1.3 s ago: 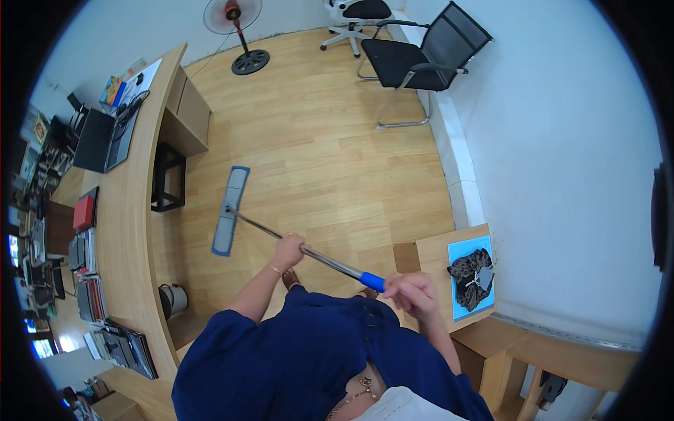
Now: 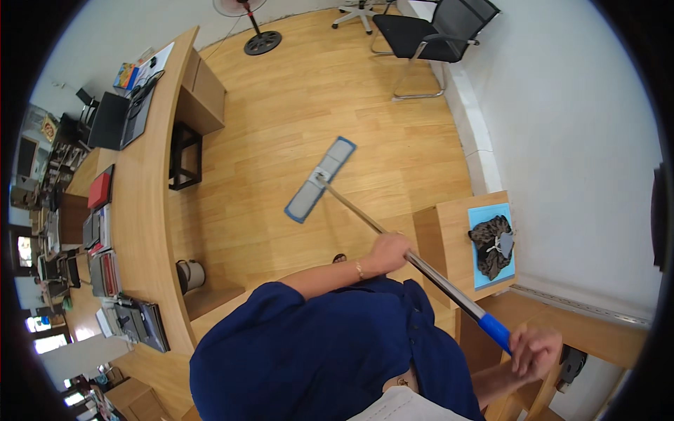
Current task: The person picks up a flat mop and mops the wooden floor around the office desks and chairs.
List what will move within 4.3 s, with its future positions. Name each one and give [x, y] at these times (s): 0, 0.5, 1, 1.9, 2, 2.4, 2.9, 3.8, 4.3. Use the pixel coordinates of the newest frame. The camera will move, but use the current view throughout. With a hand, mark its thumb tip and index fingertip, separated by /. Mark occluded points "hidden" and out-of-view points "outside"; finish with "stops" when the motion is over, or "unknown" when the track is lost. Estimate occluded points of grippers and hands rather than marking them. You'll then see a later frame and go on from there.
flat mop with metal pole and blue grip: [321, 179] [215, 220] [318, 237] [410, 265] [381, 277] [267, 315] [214, 318] [413, 330] [449, 334]
left hand: [409, 255]/[405, 254] [278, 239]/[270, 244] [390, 262]/[381, 264] [472, 304]/[470, 304] [458, 308]/[456, 308] [357, 303]/[351, 304] [279, 310]/[271, 313] [458, 335]/[455, 335] [496, 352]/[494, 349]
right hand: [542, 353]/[529, 351] [314, 294]/[311, 293] [492, 347]/[486, 343] [567, 410]/[563, 407] [563, 412]/[558, 408] [463, 414]/[462, 409] [322, 398]/[316, 397] outside/[525, 418] outside

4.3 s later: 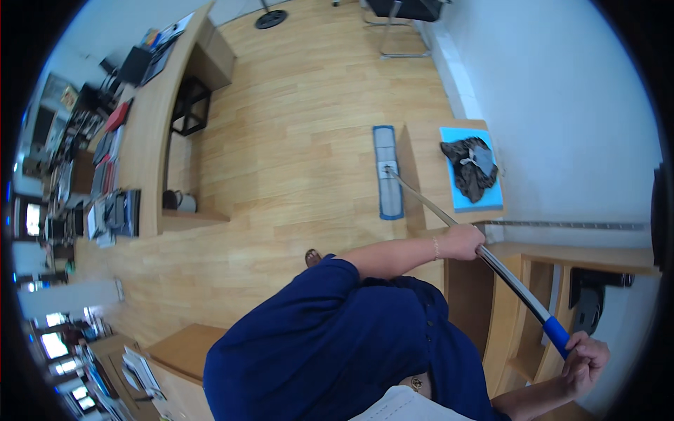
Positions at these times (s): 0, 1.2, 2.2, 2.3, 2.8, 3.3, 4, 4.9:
flat mop with metal pole and blue grip: [389, 171] [198, 219] [390, 239] [387, 244] [263, 281] [187, 283] [182, 286] [124, 279]
left hand: [476, 255]/[472, 250] [290, 234]/[289, 234] [468, 295]/[466, 292] [469, 301]/[467, 297] [400, 302]/[398, 298] [289, 298]/[291, 291] [278, 287]/[278, 282] [174, 274]/[174, 272]
right hand: [583, 374]/[583, 351] [331, 315]/[317, 309] outside outside [546, 396]/[572, 367] [346, 351]/[338, 338] [332, 314]/[334, 297] [171, 290]/[173, 284]

